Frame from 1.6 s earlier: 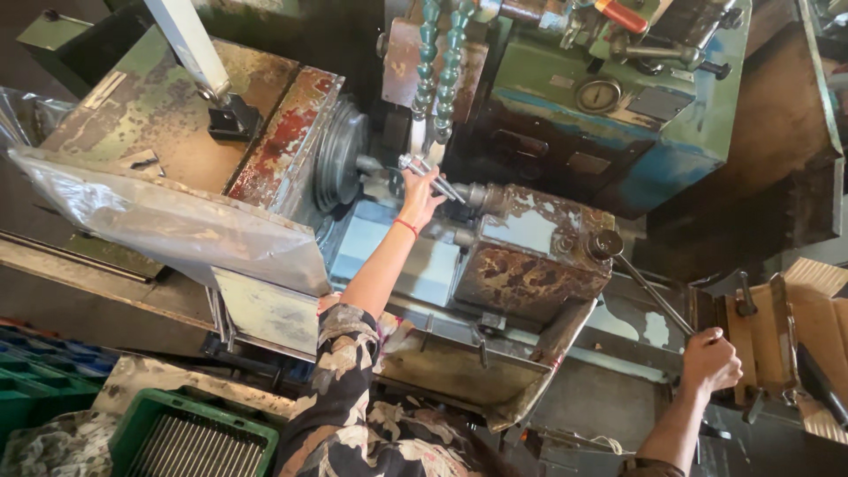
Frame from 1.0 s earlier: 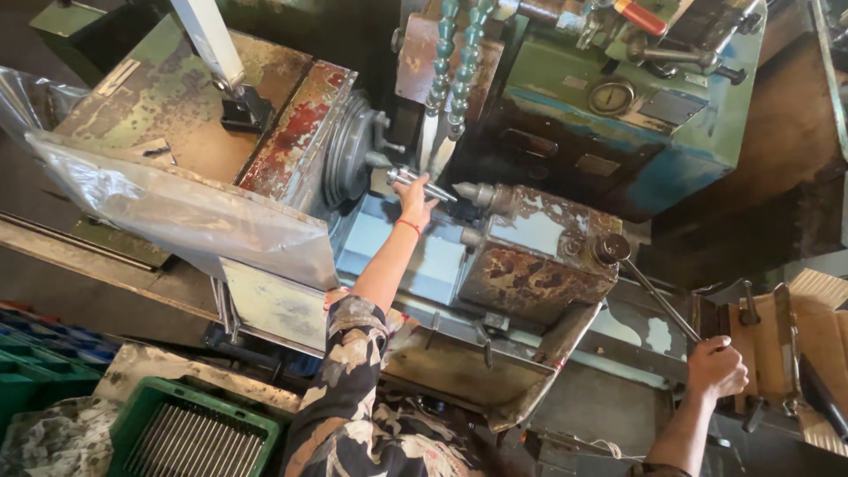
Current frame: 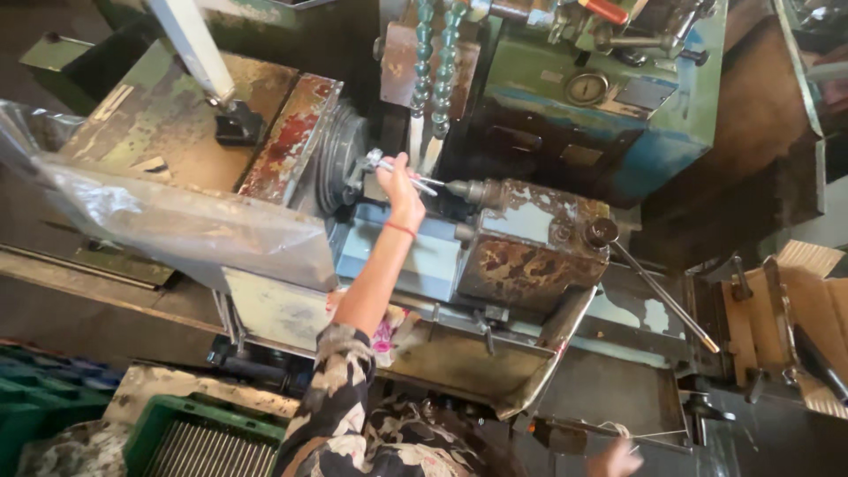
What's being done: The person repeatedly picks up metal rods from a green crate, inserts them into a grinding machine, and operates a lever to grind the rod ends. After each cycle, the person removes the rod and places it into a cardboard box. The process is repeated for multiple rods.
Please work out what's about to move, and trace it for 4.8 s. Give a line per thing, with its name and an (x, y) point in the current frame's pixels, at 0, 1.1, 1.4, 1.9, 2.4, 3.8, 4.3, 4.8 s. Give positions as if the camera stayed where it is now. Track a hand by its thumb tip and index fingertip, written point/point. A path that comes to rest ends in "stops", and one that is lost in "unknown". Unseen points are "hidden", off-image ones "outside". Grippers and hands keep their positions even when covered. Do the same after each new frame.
steel rod: (408, 179) (206, 457) outside outside outside hidden hidden hidden
ring-shaped metal drive clamp: (375, 159) (205, 454) outside outside outside outside outside outside
small metal wrench key: hidden (240, 449) (225, 464) outside (192, 472) outside outside outside
left hand: (401, 149)/(392, 158) (228, 430)/(223, 460) (195, 470)/outside (163, 469)/outside (192, 469)/(200, 470) outside outside outside
right hand: (650, 410)/(636, 417) (250, 441)/(246, 457) (231, 449)/(233, 464) outside/(185, 476) (181, 472)/(186, 459) outside outside outside

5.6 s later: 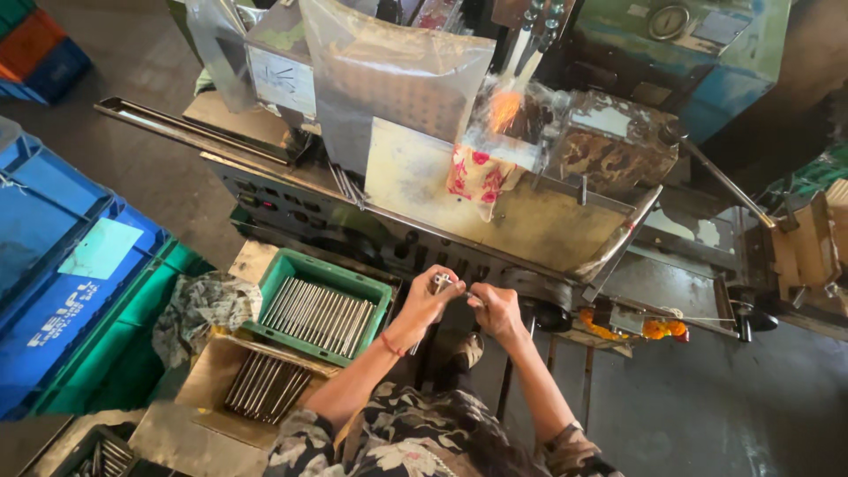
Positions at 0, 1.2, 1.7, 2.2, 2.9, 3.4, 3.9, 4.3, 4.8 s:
steel rod: (427, 318) (431, 333) (413, 347) (346, 342) (430, 255) (522, 126) (517, 115) (514, 118) (513, 110)
ring-shaped metal drive clamp: (441, 282) (452, 293) (432, 306) (328, 320) (438, 216) hidden hidden hidden (497, 95)
small metal wrench key: (469, 294) (481, 308) (463, 314) (496, 334) (590, 238) hidden hidden hidden hidden
left hand: (461, 286)/(455, 285) (471, 293)/(462, 298) (428, 295)/(422, 306) (325, 299)/(328, 323) (447, 204)/(444, 207) (533, 78)/(527, 86) (525, 68)/(521, 66) (521, 70)/(518, 72) (520, 66)/(516, 65)
right hand: (469, 298)/(474, 291) (480, 313)/(480, 340) (449, 319)/(473, 329) (482, 324)/(485, 334) (582, 227)/(586, 238) (751, 177)/(765, 195) (760, 189)/(752, 219) stops

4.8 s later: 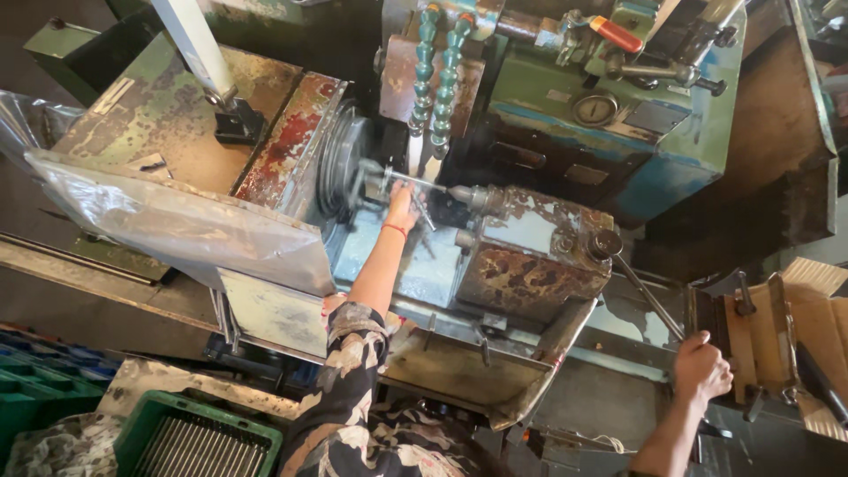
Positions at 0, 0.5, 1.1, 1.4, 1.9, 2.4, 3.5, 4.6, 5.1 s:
long metal tailstock lever: (655, 299) (658, 297) (656, 295) (656, 296) (657, 298) (654, 305) (647, 334) stops
steel rod: (416, 180) (427, 189) (419, 193) (407, 191) (403, 192) (405, 194) (298, 360) (228, 461) outside
steel rod: (420, 208) (434, 209) (429, 187) (418, 183) (418, 180) (418, 180) (418, 180) hidden hidden
ring-shaped metal drive clamp: (401, 187) (403, 181) (404, 174) (392, 173) (391, 172) (391, 172) (391, 172) hidden hidden
ring-shaped metal drive clamp: (388, 174) (402, 178) (394, 177) (381, 180) (373, 189) (376, 190) (295, 361) outside outside
flat metal snap gauge: hidden hidden hidden hidden hidden hidden (497, 340) outside outside
left hand: (417, 166)/(413, 163) (433, 169)/(430, 168) (427, 166)/(406, 159) (411, 163)/(392, 158) (398, 161)/(391, 161) (395, 157)/(392, 159) (316, 351)/(304, 366) outside/(154, 466) outside/(166, 471)
right hand: (706, 323)/(698, 353) (715, 315)/(705, 342) (719, 317)/(709, 341) (717, 314)/(703, 343) (704, 320)/(700, 341) (702, 329)/(699, 353) (512, 344)/(523, 335) outside outside

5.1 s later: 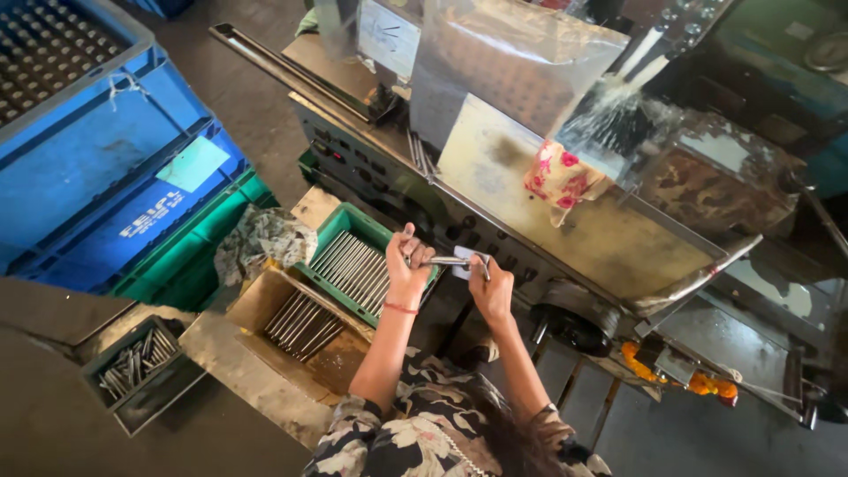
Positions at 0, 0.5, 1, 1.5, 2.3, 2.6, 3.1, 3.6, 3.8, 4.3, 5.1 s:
steel rod: (440, 261) (390, 246) (418, 247) (400, 271) (403, 288) (398, 293) (398, 293) hidden hidden hidden hidden
steel rod: hidden hidden hidden hidden hidden hidden (322, 339) (359, 320) (386, 292) (454, 306) (483, 274)
ring-shaped metal drive clamp: (408, 257) (382, 229) (418, 243) (398, 269) (443, 201) (474, 261) (477, 298) (457, 292) (439, 280) (464, 273) (485, 268)
small metal wrench key: hidden hidden (448, 252) (426, 261) (476, 211) (497, 268) (498, 304) (479, 296) (464, 287) (490, 283) (517, 282)
flat metal snap gauge: (470, 262) (683, 216) hidden hidden hidden hidden hidden hidden hidden hidden hidden
left hand: (409, 231)/(409, 226) (407, 230)/(403, 236) (436, 237)/(430, 250) (416, 254)/(396, 271) (415, 274)/(410, 269) (372, 288)/(374, 285) (335, 330)/(330, 319) (340, 318)/(339, 317) (392, 295)/(396, 296) (473, 283)/(469, 264) (511, 281)/(502, 273)
right hand: (476, 259)/(475, 261) (667, 203)/(682, 212) (461, 250)/(454, 261) (433, 252)/(421, 257) (474, 212)/(471, 210) (502, 270)/(502, 267) (503, 305)/(503, 303) (482, 300)/(482, 294) (467, 290)/(466, 283) (495, 289)/(495, 281) (526, 286)/(517, 298)

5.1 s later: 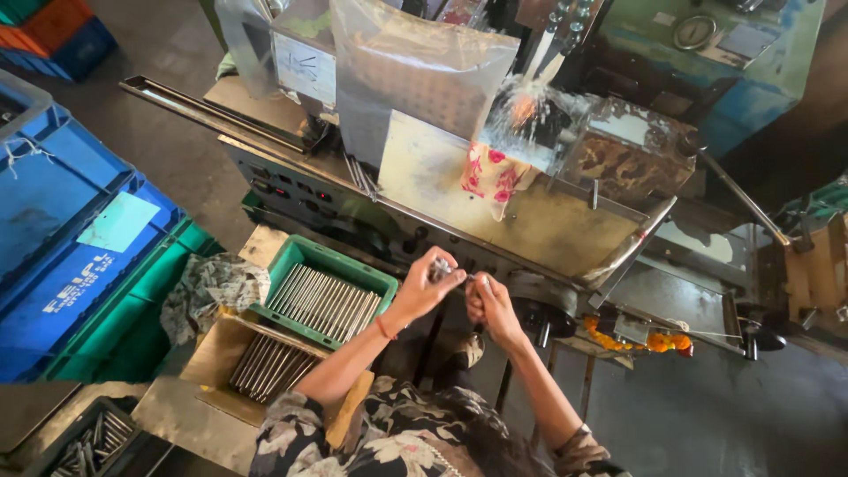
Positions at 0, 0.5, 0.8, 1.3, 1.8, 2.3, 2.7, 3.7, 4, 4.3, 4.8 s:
long metal tailstock lever: (743, 197) (743, 197) (743, 197) (743, 197) (743, 197) (734, 195) (730, 198) (728, 198) (727, 199) (728, 200) (724, 207)
steel rod: hidden hidden hidden hidden hidden hidden hidden (556, 86) (548, 89) (528, 84) (528, 83)
steel rod: (436, 274) (449, 285) (459, 287) (463, 288) (542, 202) (546, 116) (538, 110) (546, 90) (538, 93) (535, 87) (539, 85)
ring-shaped metal drive clamp: hidden hidden hidden hidden hidden hidden hidden (536, 71) (528, 76) (507, 77) (505, 78)
ring-shaped metal drive clamp: (437, 269) (452, 280) (463, 281) (490, 245) (550, 192) hidden hidden (528, 71) (519, 77) stops
small metal wrench key: (470, 277) (483, 294) (494, 302) (514, 274) (553, 225) hidden hidden hidden hidden hidden hidden
left hand: (463, 276)/(454, 269) (479, 285)/(466, 282) (487, 286)/(477, 281) (507, 253)/(499, 253) (568, 194)/(564, 198) (557, 75)/(551, 77) (542, 68)/(540, 62) (557, 70)/(541, 63) (550, 73)/(529, 67) (539, 69)/(513, 65) (539, 65)/(512, 63)
right hand: (480, 279)/(474, 292) (480, 302)/(487, 290) (488, 304)/(490, 291) (508, 287)/(507, 299) (549, 228)/(549, 250) (762, 196)/(773, 220) (774, 206)/(766, 232) (787, 211)/(773, 231) (790, 211)/(776, 229) (787, 212)/(771, 233) (767, 225)/(761, 247)

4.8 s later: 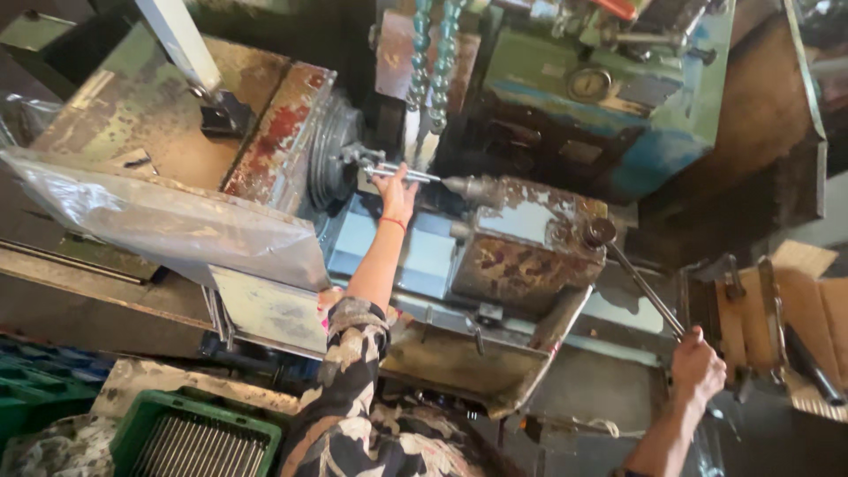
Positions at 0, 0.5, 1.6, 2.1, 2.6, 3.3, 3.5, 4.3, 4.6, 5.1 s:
steel rod: (398, 175) (401, 175) (191, 471) outside outside outside outside outside hidden hidden
ring-shaped metal drive clamp: (370, 170) (368, 152) outside outside outside (250, 461) (316, 469) outside outside outside
small metal wrench key: hidden hidden (219, 466) outside outside (283, 468) outside outside outside outside
left hand: (407, 153)/(378, 146) (396, 146)/(384, 148) (204, 449)/(203, 474) outside outside outside outside outside outside outside
right hand: (695, 321)/(691, 341) (623, 419)/(617, 428) (228, 454)/(226, 469) (204, 472)/outside outside (285, 475)/(288, 462) outside/(346, 472) outside outside outside

